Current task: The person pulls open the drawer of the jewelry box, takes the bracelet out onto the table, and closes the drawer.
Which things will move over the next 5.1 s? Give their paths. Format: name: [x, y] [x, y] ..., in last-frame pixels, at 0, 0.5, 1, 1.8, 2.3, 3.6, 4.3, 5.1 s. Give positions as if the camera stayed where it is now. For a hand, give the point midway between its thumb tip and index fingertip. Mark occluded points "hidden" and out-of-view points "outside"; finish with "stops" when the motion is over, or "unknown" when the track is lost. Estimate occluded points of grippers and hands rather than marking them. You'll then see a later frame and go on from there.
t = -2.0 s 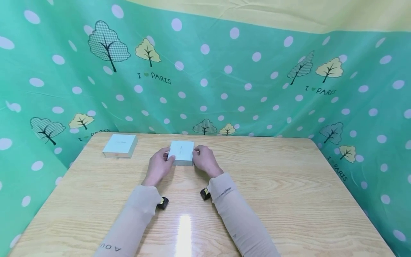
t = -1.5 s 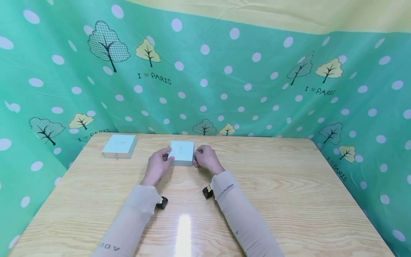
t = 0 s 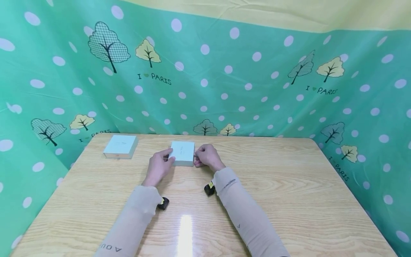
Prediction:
right hand: [193, 155] [193, 155] [194, 156] [196, 156] [198, 156] [202, 156] stops

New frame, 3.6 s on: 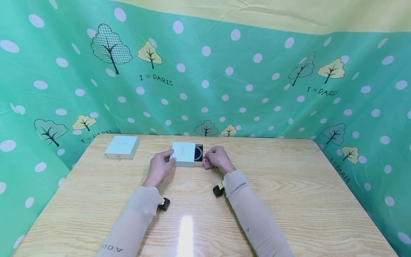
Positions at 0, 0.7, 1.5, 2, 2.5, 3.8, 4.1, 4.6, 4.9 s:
right hand: [203, 157] [204, 157] [206, 157] [206, 156] [207, 156] [210, 155] stops

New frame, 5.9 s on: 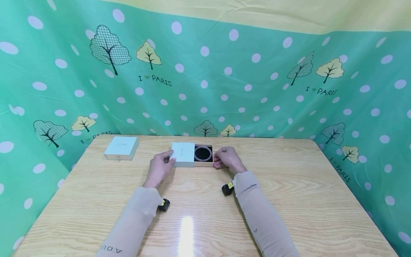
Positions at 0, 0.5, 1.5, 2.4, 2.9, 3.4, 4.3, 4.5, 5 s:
right hand: [213, 156] [213, 156] [214, 152] [207, 148] [200, 149] [196, 150] [195, 156] stops

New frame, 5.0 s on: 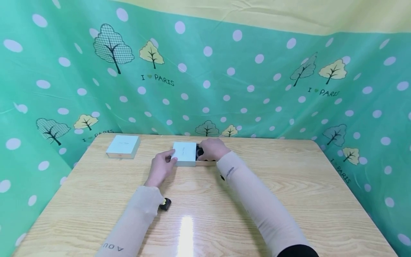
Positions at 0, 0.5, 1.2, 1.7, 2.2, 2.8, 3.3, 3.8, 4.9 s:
pale bangle bracelet: [204, 153] [204, 153] [204, 153] [204, 153] [204, 152] [207, 151] [209, 150] [212, 150] [226, 152]
right hand: [196, 157] [196, 156] [195, 155] [195, 154] [196, 154] [201, 151] [202, 150] [205, 150] [219, 152]

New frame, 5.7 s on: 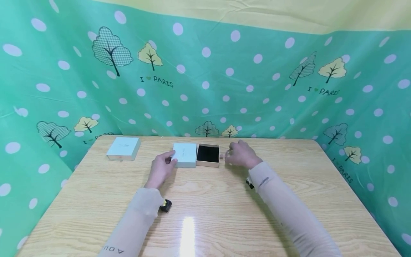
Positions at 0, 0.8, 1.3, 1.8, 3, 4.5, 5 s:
right hand: [226, 154] [228, 158] [228, 157] [227, 158] [220, 149] [215, 150] [216, 154]

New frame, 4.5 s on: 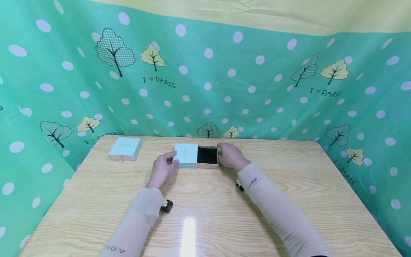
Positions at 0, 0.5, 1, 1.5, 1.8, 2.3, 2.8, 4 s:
right hand: [217, 151] [217, 155] [214, 156] [213, 155] [212, 156] [212, 156] [210, 155] [207, 159]

